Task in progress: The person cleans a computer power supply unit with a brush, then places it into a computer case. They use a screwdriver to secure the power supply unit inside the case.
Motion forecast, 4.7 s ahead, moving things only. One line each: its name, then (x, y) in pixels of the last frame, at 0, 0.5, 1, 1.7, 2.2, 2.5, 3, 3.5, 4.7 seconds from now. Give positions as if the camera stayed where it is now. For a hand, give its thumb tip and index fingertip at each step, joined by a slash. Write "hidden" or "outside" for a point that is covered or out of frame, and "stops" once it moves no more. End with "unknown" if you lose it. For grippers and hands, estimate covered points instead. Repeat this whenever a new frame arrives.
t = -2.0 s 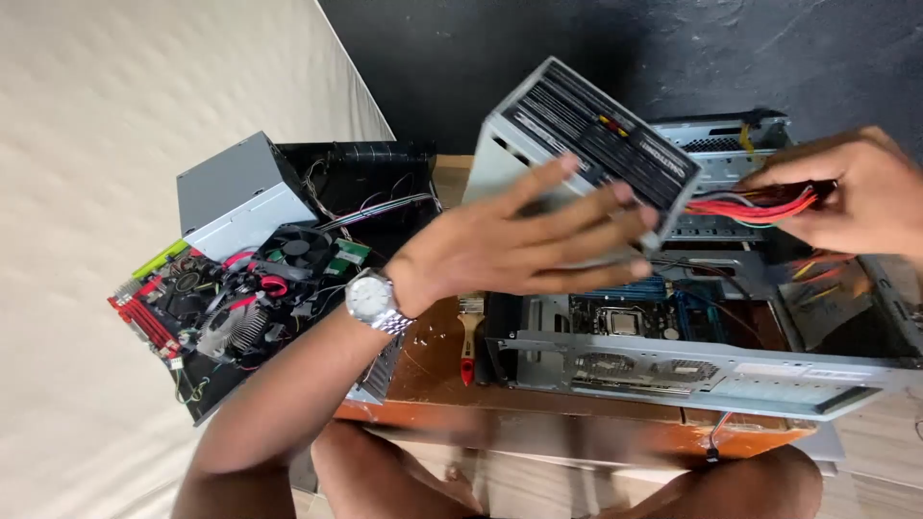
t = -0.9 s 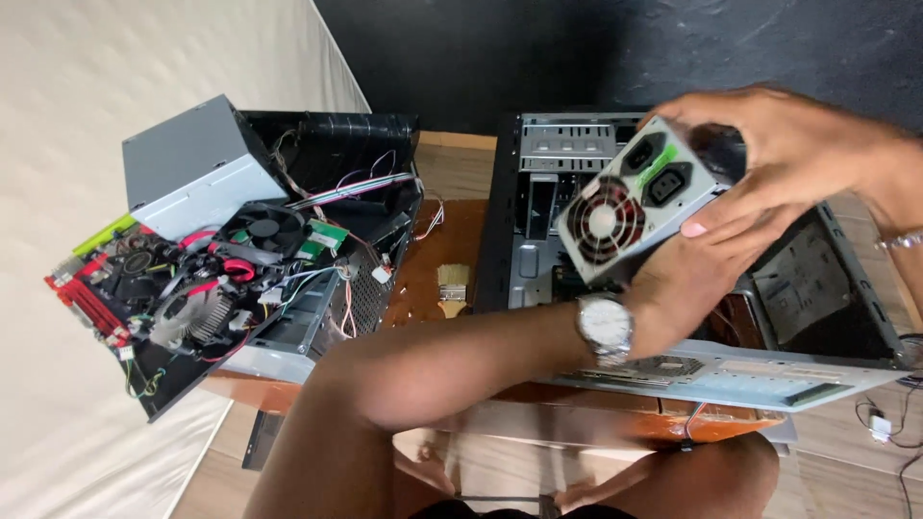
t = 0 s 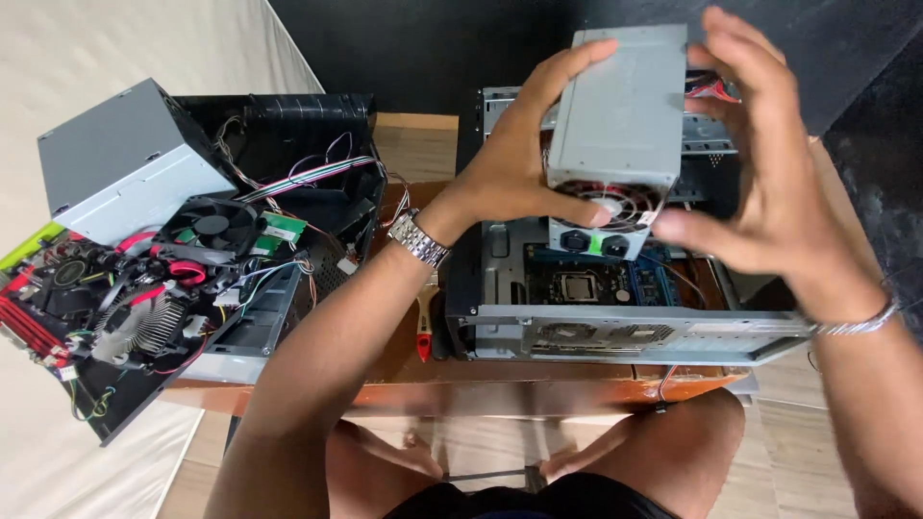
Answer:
grey power supply unit with red fan: (617, 137) (568, 197) (535, 250) (520, 266) (514, 268) (508, 270) (512, 267) (512, 264) (513, 277)
left hand: (610, 214)/(606, 51) (554, 271)/(573, 139) (516, 294)/(520, 183) (479, 215)/(503, 224) (479, 212)/(501, 221) (476, 213)/(493, 205) (440, 310)/(467, 234) (488, 312)/(464, 249) (490, 315)/(465, 252)
right hand: (658, 223)/(712, 40) (596, 265)/(572, 147) (557, 293)/(529, 206) (545, 315)/(505, 223) (534, 318)/(494, 233) (522, 314)/(481, 229) (495, 244)/(488, 225) (505, 236)/(492, 221) (719, 284)/(713, 269)

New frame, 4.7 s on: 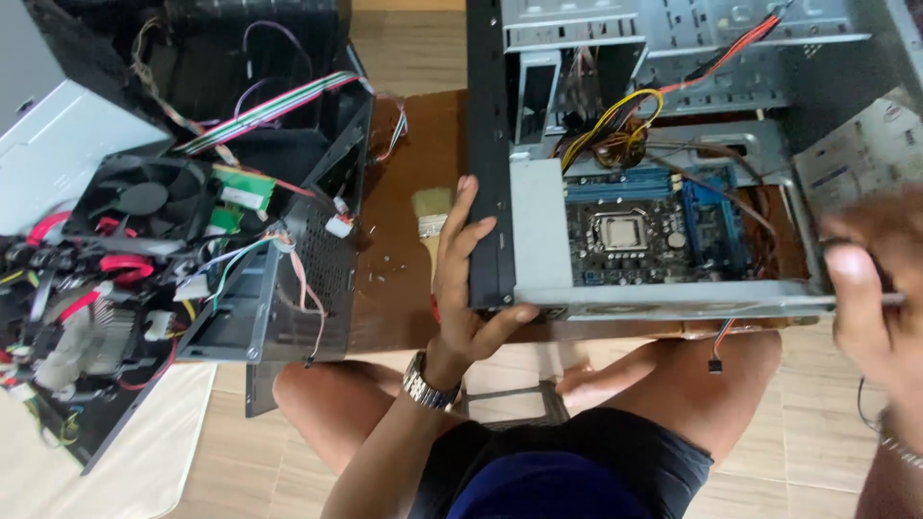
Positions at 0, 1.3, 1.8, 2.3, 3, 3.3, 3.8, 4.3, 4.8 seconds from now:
grey power supply unit with red fan: (539, 228) (539, 228) (539, 228) (539, 228) (539, 228) (539, 228) (539, 228) (539, 228) (572, 202)
left hand: (531, 308)/(493, 220) (503, 268)/(521, 229) (637, 159)/(608, 56) (633, 139)/(617, 136) (604, 152)/(599, 156) (579, 141)/(585, 149) (637, 126)/(608, 126) (563, 339)/(549, 217) (544, 293)/(490, 222)
right hand: (845, 248)/(830, 221) (641, 134)/(636, 126) (634, 134)/(616, 114) (663, 156)/(639, 129) (712, 133)/(675, 92) (656, 170)/(678, 124) (683, 140)/(666, 51) (627, 261)/(600, 187) (620, 278)/(571, 162)

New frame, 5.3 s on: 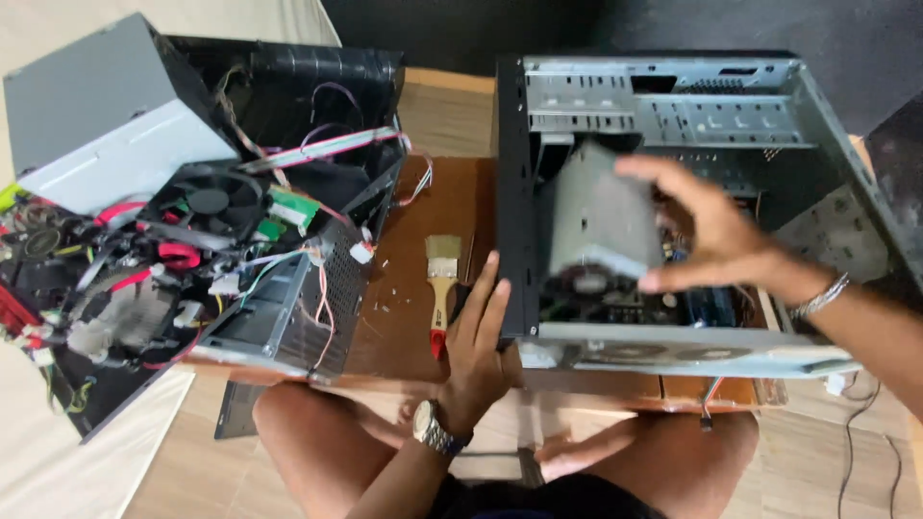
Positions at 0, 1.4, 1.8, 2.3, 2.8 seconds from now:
grey power supply unit with red fan: (598, 231) (582, 226) (593, 220) (645, 176) (662, 207)
wooden paintbrush with red tip: (441, 291) hidden hidden (622, 419) (861, 329)
left hand: (487, 321)/(504, 283) (528, 323)/(459, 193) (543, 306)/(490, 184) (614, 249)/(558, 134) (619, 275)/(592, 156)
right hand: (638, 284)/(619, 171) (413, 390)/(429, 349) (438, 388)/(437, 377) (600, 417)/(577, 384) (840, 323)/(904, 303)

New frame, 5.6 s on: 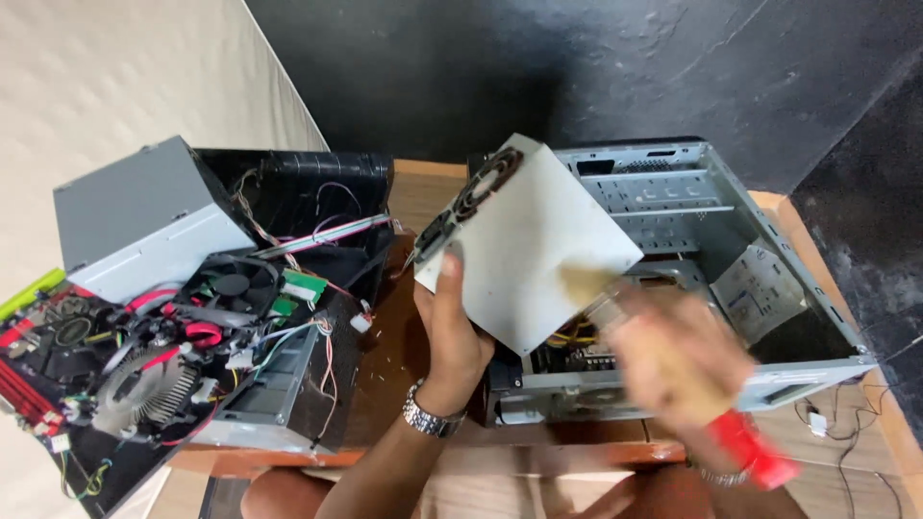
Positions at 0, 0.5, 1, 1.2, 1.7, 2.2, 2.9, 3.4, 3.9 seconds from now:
grey power supply unit with red fan: (526, 242) (534, 233) (528, 248) (569, 251) (549, 263) (523, 294) (483, 305) (542, 262) (589, 267)
wooden paintbrush with red tip: (671, 368) (699, 346) (740, 337) (640, 400) (599, 423) (749, 292) (655, 353) (637, 451) (695, 437)
left hand: (453, 259)/(444, 233) (497, 280)/(456, 223) (524, 326)/(459, 248) (545, 338)/(479, 245) (535, 358)/(502, 284) (493, 375)/(477, 300) (426, 337)/(419, 301) (511, 334)/(447, 241) (572, 351)/(505, 237)
right hand: (568, 307)/(607, 371) (604, 303)/(609, 316) (664, 368)/(658, 312) (656, 385)/(648, 399) (585, 384)/(610, 370) (685, 296)/(715, 276) (570, 347)/(569, 321) (656, 413)/(618, 382) (625, 377)/(673, 370)

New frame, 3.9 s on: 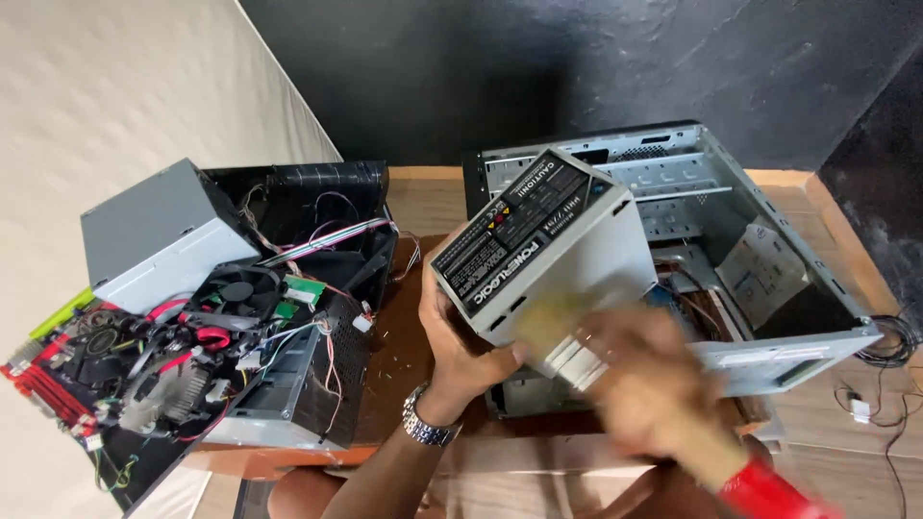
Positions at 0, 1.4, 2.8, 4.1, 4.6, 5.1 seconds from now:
grey power supply unit with red fan: (545, 252) (596, 274) (552, 220) (526, 218) (486, 249) (488, 295)
wooden paintbrush with red tip: (663, 411) (662, 401) (574, 408) (564, 405) (713, 371) (715, 327)
left hand: (531, 333)/(467, 230) (574, 370)/(532, 255) (463, 243)/(480, 222) (493, 277)/(452, 246) (400, 257)/(420, 223) (408, 263)/(446, 226)
right hand: (600, 358)/(636, 347) (702, 399)/(663, 390) (544, 380)/(552, 368) (535, 371)/(536, 335) (641, 361)/(663, 349) (637, 321)/(639, 331)

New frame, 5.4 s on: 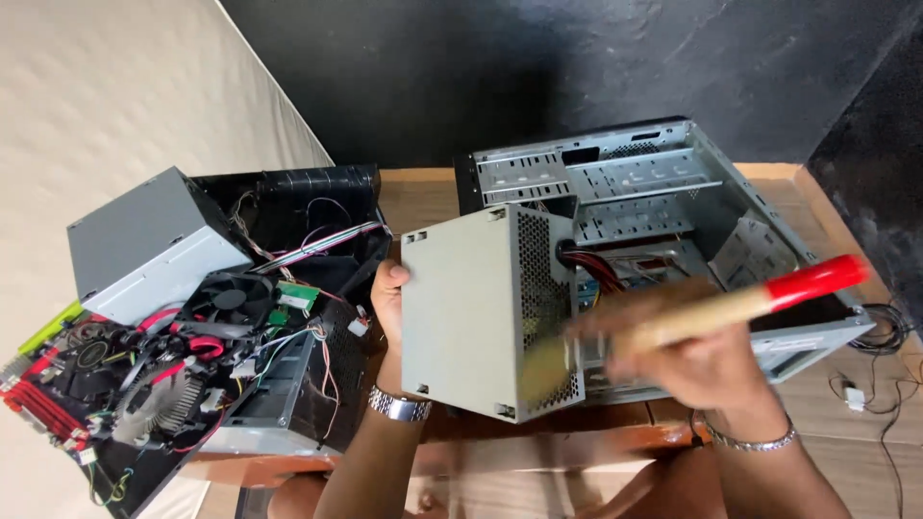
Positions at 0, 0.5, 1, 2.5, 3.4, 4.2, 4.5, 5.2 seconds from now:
grey power supply unit with red fan: (487, 310) (482, 311) (443, 254) (486, 236) (647, 259) (622, 215) (625, 218) (575, 240)
wooden paintbrush with red tip: (692, 320) (696, 354) (615, 454) hidden (417, 362) stops
left hand: (410, 275)/(462, 232) (406, 278)/(452, 235) (353, 277)/(378, 229) (432, 292)/(385, 244) (658, 389)/(620, 285) (541, 224)/(524, 178) (504, 209)/(564, 197) (507, 285)/(512, 258)
right hand: (617, 345)/(602, 338) (629, 358)/(629, 357) (561, 471)/(538, 439) (524, 402)/(551, 344) (640, 353)/(631, 315) (768, 321)/(738, 197) (772, 315)/(715, 157) (630, 282)/(604, 187)

